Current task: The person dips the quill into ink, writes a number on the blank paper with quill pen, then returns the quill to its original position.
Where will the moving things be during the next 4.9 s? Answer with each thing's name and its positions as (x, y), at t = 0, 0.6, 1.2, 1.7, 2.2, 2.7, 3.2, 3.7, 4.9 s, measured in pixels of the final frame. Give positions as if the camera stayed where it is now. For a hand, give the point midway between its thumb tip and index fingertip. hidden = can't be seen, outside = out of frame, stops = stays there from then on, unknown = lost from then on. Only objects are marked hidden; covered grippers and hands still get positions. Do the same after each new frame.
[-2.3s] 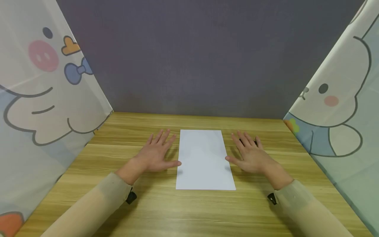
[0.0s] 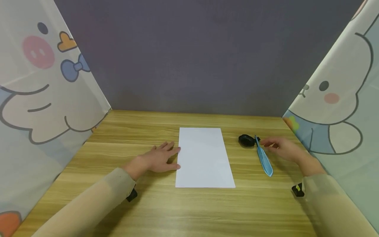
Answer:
blue feather quill pen: (264, 158) (264, 158) (264, 158) (264, 158) (267, 155) (274, 137) (281, 127) (278, 127) (271, 126)
right hand: (266, 148) (262, 150) (261, 150) (264, 150) (269, 149) (272, 140) (274, 136) (270, 134) (263, 135)

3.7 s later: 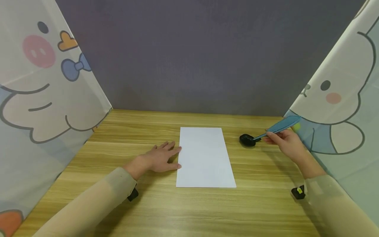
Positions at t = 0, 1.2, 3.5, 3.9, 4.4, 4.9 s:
blue feather quill pen: (280, 126) (272, 125) (231, 116) (225, 115) stops
right hand: (271, 134) (264, 134) (225, 124) (218, 123) stops

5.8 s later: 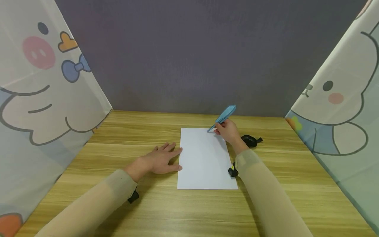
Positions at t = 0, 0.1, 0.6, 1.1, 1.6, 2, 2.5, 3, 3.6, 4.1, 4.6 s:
blue feather quill pen: (223, 117) (223, 117) (223, 117) (223, 117) (221, 118) (220, 119) (218, 119) (216, 120) (213, 121) (212, 121) (209, 122)
right hand: (217, 124) (217, 124) (218, 124) (217, 124) (215, 125) (214, 126) (212, 126) (210, 127) (207, 128) (206, 130) (203, 131)

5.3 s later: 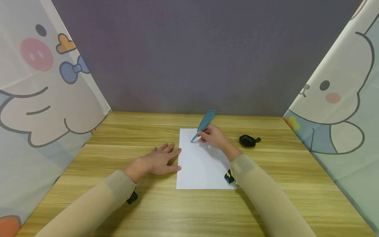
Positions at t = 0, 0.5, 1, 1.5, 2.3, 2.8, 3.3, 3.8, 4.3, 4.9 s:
blue feather quill pen: (204, 124) (202, 125) (200, 127) (199, 129) (198, 131) (197, 134) (197, 136) (197, 138) (197, 141) (197, 144)
right hand: (198, 134) (196, 136) (195, 137) (193, 140) (192, 143) (191, 145) (191, 148) (192, 152) (192, 154) (193, 158)

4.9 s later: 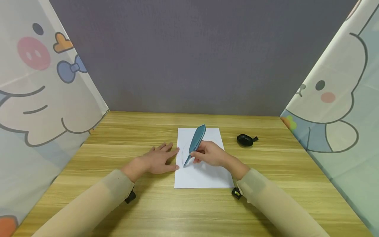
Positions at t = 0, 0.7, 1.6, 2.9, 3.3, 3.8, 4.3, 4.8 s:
blue feather quill pen: (195, 143) (198, 147) (203, 149) (213, 150) (217, 150) (223, 149) (226, 147) (228, 144)
right hand: (191, 157) (194, 162) (199, 165) (210, 164) (214, 164) (220, 163) (224, 160) (226, 158)

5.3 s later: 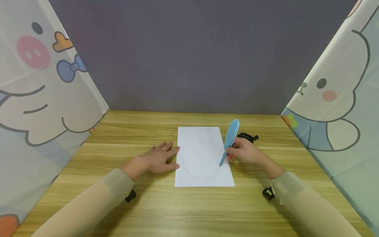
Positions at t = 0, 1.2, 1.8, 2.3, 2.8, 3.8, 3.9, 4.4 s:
blue feather quill pen: (230, 140) (230, 131) (229, 128) (225, 128) (222, 127) (214, 127) (214, 127) (208, 128)
right hand: (227, 153) (226, 143) (224, 139) (221, 137) (218, 137) (209, 137) (208, 137) (203, 138)

